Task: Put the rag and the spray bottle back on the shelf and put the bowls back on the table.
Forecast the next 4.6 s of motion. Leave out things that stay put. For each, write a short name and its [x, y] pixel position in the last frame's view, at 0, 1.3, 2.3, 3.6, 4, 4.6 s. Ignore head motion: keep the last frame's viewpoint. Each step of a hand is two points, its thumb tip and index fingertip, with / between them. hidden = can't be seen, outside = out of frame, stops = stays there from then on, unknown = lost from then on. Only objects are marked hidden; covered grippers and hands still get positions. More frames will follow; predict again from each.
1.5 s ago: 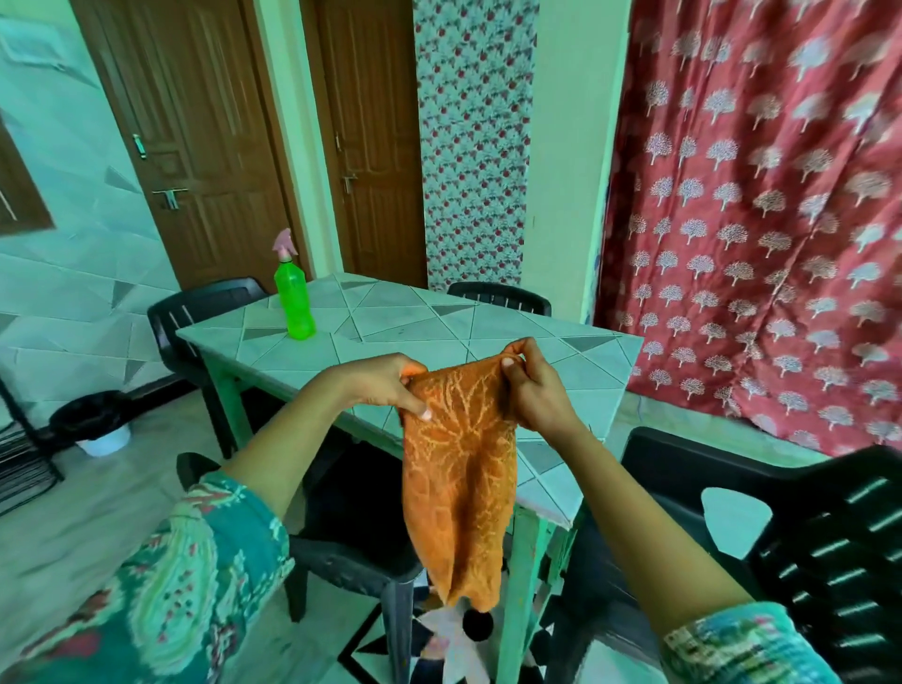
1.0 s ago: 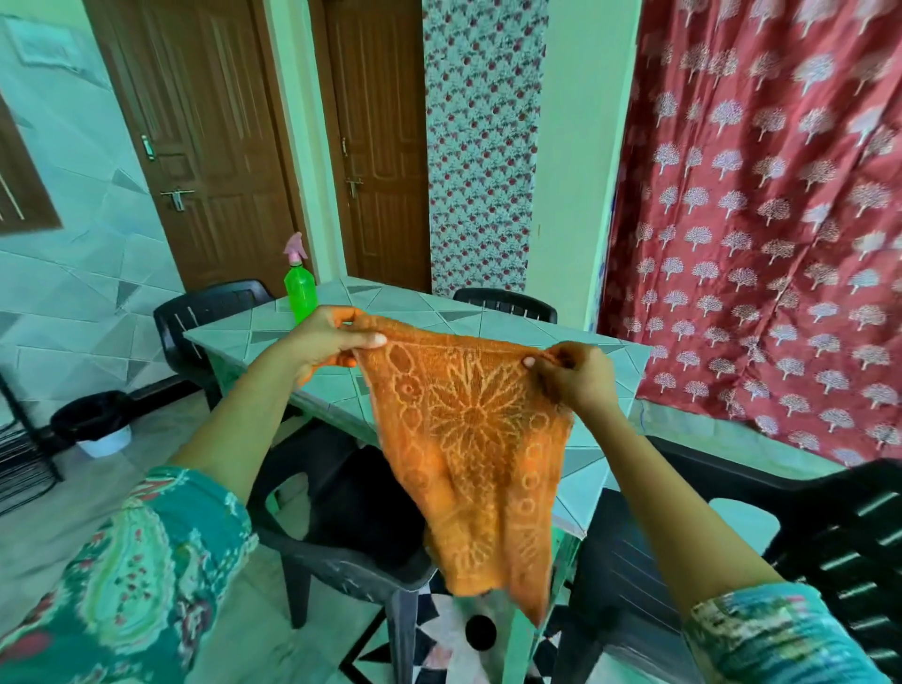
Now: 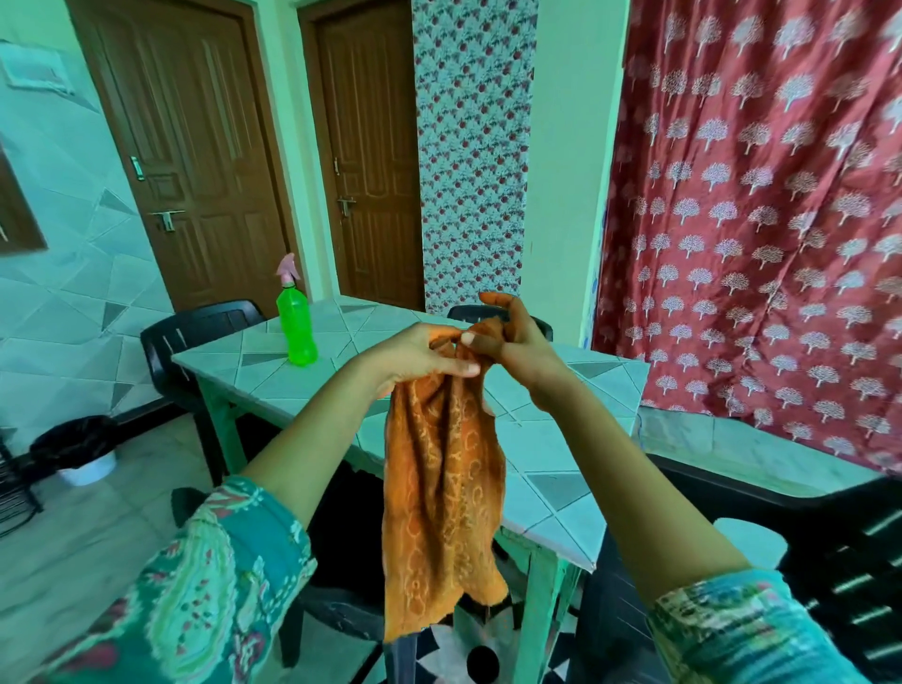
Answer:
orange patterned rag: [443, 487] [459, 446] [444, 442] [431, 425] [438, 443] [434, 396]
left hand: [481, 375]/[482, 356] [442, 473]/[470, 513] [355, 410]/[332, 395] [347, 382]/[355, 356] [342, 353]/[346, 349] [337, 333]/[340, 335]
right hand: [464, 338]/[478, 301] [468, 332]/[457, 342] [530, 371]/[519, 376] [533, 355]/[543, 368] [531, 348]/[538, 351] [540, 346]/[544, 356]

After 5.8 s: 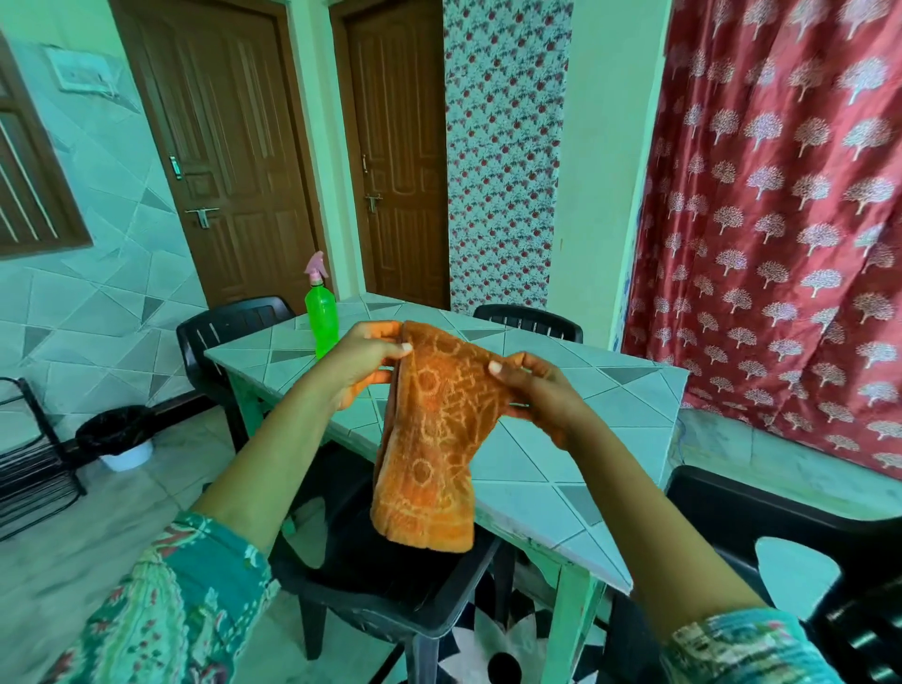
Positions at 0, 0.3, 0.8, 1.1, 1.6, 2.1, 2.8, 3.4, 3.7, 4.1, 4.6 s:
orange patterned rag: [433, 434] [480, 400] [442, 429] [430, 440] [445, 435] [435, 433] [433, 429] [296, 436] [215, 416] [155, 376] [222, 326]
left hand: [411, 348]/[419, 333] [456, 394]/[456, 380] [463, 371]/[458, 373] [419, 395]/[407, 389] [433, 437]/[432, 392] [425, 397]/[411, 388] [425, 418]/[418, 408] [287, 422]/[266, 414] [207, 406]/[189, 394] [150, 365]/[135, 355] [220, 319]/[214, 313]
right hand: [484, 370]/[500, 373] [480, 308]/[483, 319] [475, 400]/[472, 416] [469, 439]/[471, 391] [476, 391]/[484, 398] [459, 409]/[450, 418] [465, 403]/[461, 399] [383, 398]/[383, 381] [303, 383]/[315, 361] [236, 346]/[270, 324] [298, 314]/[338, 303]

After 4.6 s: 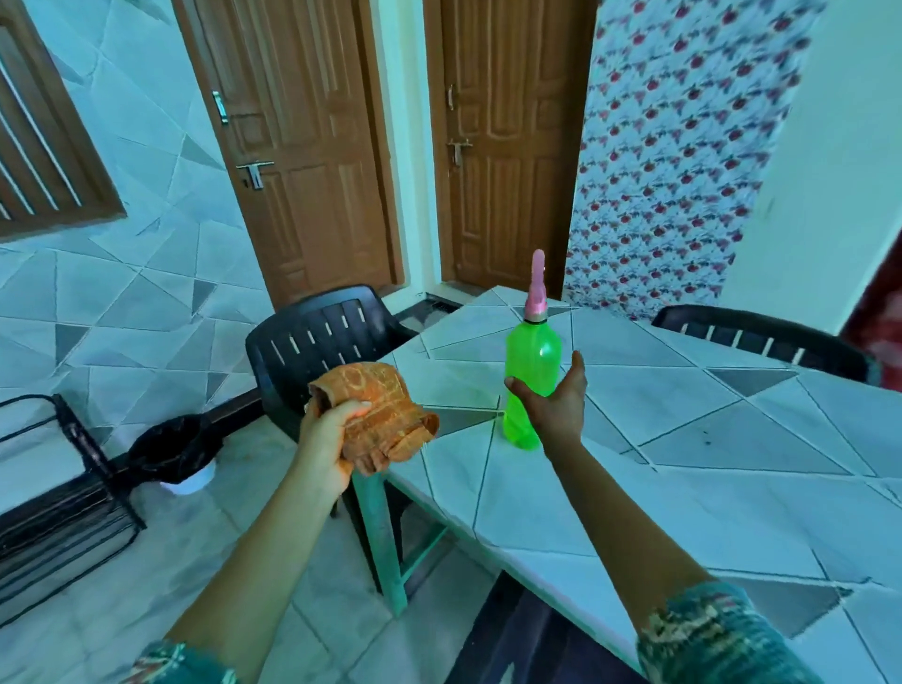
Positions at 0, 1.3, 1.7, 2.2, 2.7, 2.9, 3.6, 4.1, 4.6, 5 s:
orange patterned rag: [374, 415] outside outside outside outside outside [11, 471] stops
green spray bottle with pink nozzle: [531, 367] [39, 427] outside outside outside outside [27, 418] stops
left hand: [373, 404]/[353, 384] outside outside outside outside outside outside outside outside outside
right hand: [507, 380]/[573, 353] outside/[47, 403] outside outside outside outside/[0, 381] [4, 431]/[29, 408] [4, 432]/[39, 417] outside outside

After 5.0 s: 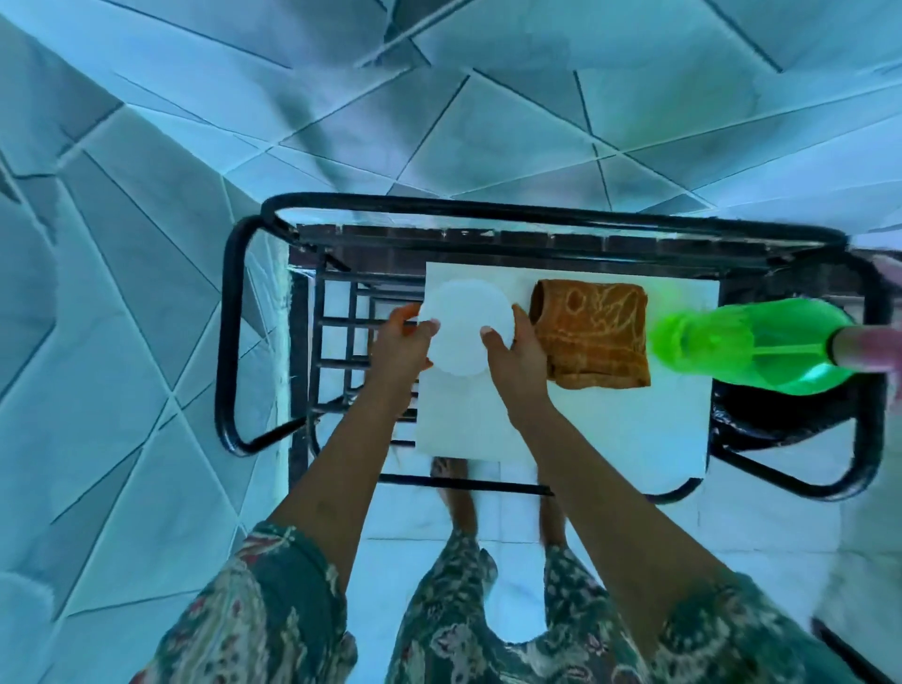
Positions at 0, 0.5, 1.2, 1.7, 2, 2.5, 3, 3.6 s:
white bowl: [465, 326] [514, 438] hidden hidden hidden hidden hidden hidden
left hand: [434, 320]/[421, 309] [461, 418]/[452, 384] unknown
right hand: [483, 326]/[505, 307] [566, 479]/[582, 432] unknown

